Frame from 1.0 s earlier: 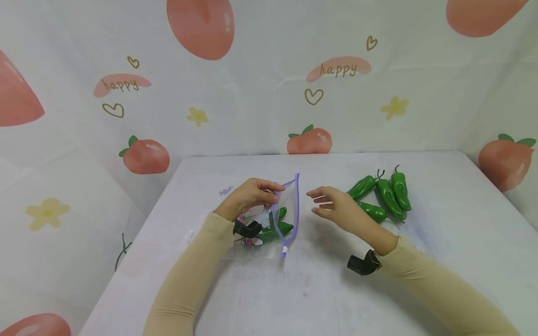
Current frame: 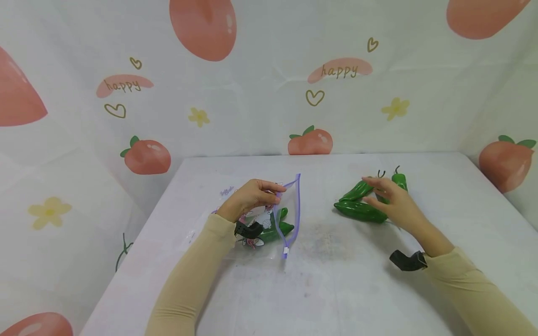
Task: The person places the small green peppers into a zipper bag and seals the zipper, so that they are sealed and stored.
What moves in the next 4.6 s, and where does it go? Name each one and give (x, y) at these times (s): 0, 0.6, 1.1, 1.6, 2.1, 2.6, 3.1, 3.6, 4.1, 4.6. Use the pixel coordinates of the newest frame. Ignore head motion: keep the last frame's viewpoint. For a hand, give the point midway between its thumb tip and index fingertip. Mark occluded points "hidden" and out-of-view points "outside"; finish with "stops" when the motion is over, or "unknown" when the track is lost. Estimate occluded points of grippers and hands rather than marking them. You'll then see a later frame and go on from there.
small green pepper: (361, 211) (361, 211) (361, 212) (359, 213) (357, 208) (350, 203) (337, 207) (323, 215) (311, 226) (305, 234)
right hand: (363, 190) (363, 204) (362, 213) (361, 217) (360, 212) (354, 206) (342, 210) (327, 218) (316, 229) (309, 237)

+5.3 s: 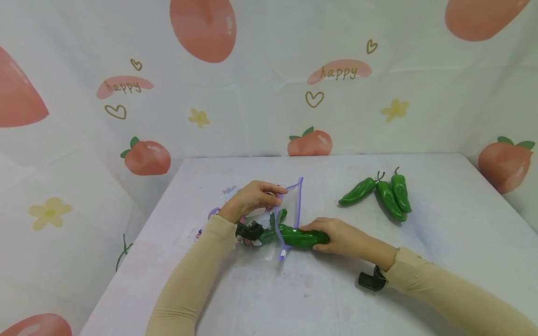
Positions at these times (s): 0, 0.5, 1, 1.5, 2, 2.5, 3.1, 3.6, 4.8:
small green pepper: (302, 238) (298, 235) (291, 233) (284, 234) (278, 237) (271, 240) (265, 243) stops
right hand: (304, 241) (305, 238) (303, 235) (298, 231) (294, 234) (288, 235) (284, 241) (284, 239) (327, 190)

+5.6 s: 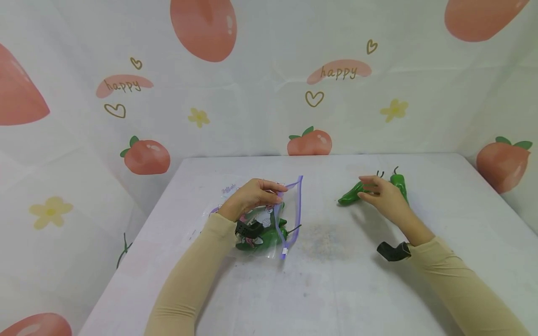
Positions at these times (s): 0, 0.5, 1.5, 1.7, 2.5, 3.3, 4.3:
small green pepper: (353, 194) (355, 191) (352, 188) (352, 188) (352, 188) (350, 188) (342, 201)
right hand: (359, 186) (360, 188) (353, 189) (353, 190) (354, 190) (351, 193) (340, 205)

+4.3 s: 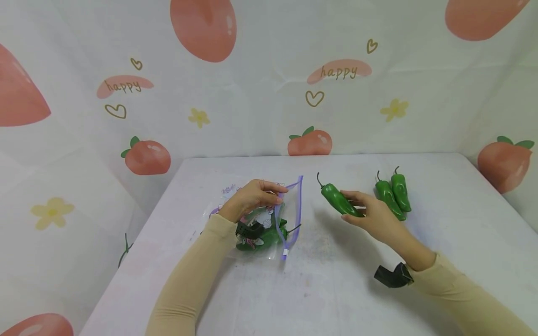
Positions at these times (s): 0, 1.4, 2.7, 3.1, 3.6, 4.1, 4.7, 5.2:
small green pepper: (340, 202) (319, 236) (304, 234) (302, 234) (293, 232) (285, 230) (279, 230) (276, 231)
right hand: (340, 205) (318, 240) (307, 240) (308, 235) (307, 229) (300, 227) (292, 227) (288, 227)

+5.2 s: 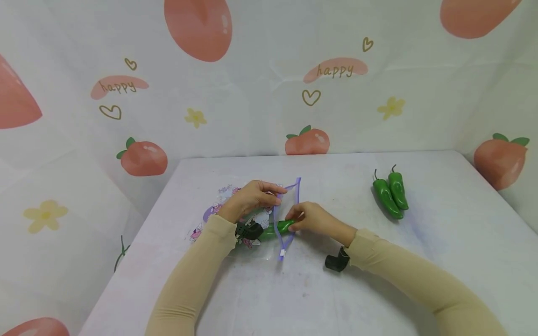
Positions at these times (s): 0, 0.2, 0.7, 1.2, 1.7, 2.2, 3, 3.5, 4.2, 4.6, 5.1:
small green pepper: (388, 199) (388, 199) (388, 199) (388, 199) (388, 199) (388, 199) (384, 197) (376, 202) (375, 204) (372, 203) (364, 201)
right hand: (286, 227) (285, 225) (287, 221) (314, 200) (348, 181) (372, 180) (381, 187) (375, 195) (373, 203) (371, 202) (363, 199)

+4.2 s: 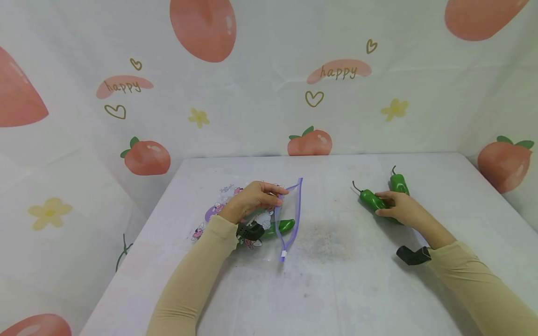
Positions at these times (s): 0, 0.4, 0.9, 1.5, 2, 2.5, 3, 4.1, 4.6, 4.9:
small green pepper: (377, 205) (375, 205) (367, 202) (355, 205) (343, 212) (332, 222) (322, 230) (305, 236) stops
right hand: (376, 205) (374, 204) (366, 201) (354, 205) (342, 213) (328, 224) (319, 233) (303, 241) stops

